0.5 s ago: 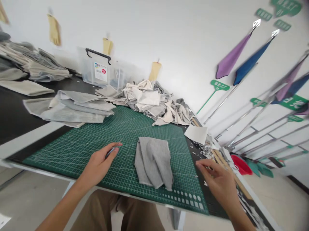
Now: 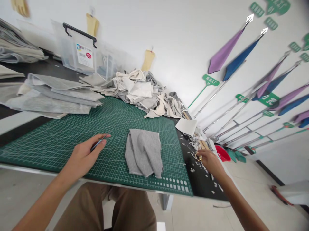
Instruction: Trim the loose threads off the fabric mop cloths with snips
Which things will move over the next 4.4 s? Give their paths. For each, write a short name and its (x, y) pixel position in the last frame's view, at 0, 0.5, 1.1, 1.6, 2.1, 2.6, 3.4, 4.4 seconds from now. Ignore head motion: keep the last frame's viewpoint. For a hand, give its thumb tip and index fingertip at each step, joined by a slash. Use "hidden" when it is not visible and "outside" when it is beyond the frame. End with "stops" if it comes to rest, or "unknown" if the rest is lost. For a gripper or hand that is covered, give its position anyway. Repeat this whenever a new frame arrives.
blue-handled thread snips: (98, 142) (97, 143) (97, 143) (95, 143) (96, 142) (102, 140) (98, 143) (134, 115)
grey mop cloth: (144, 152) (144, 152) (143, 151) (145, 140) (141, 89) (48, 84) stops
right hand: (202, 155)/(196, 155) (205, 152)/(202, 149) (145, 175)/(147, 144) (150, 150)/(145, 143) (146, 82)/(147, 90) (54, 67)/(57, 67) (144, 128)/(142, 123) (145, 126)/(143, 122)

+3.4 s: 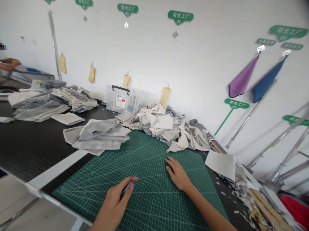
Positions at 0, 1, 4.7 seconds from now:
blue-handled thread snips: (127, 187) (157, 152) (129, 167)
left hand: (133, 185)/(135, 178) (161, 153)/(163, 155) (139, 172)/(141, 165)

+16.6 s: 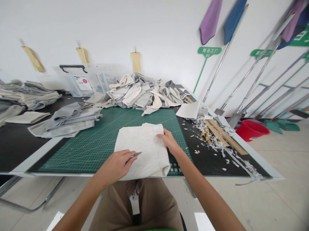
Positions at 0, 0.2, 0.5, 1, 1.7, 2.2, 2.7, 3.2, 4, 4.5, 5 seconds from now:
blue-handled thread snips: (134, 156) (135, 158) (138, 157) (135, 152) (135, 157) (142, 154) (134, 157) (136, 154) (135, 157) (142, 154) (110, 131)
left hand: (136, 159)/(138, 154) (137, 161)/(139, 155) (140, 159)/(143, 153) (137, 155)/(139, 150) (137, 160)/(139, 155) (144, 157)/(145, 152) (136, 160)/(137, 154) (139, 157)/(141, 153) (138, 160)/(140, 154) (144, 158)/(145, 153) (114, 133)/(113, 129)

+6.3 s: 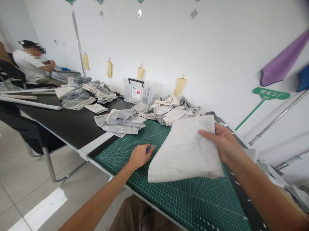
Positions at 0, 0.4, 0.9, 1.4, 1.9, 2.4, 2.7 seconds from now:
white mop cloth: (187, 150) (142, 87) (115, 124) stops
right hand: (199, 130)/(199, 122) (155, 68)/(158, 63) (133, 103)/(133, 105) (169, 133)/(169, 126) (177, 147)/(174, 144) (194, 141)/(190, 132) (192, 136)/(187, 133)

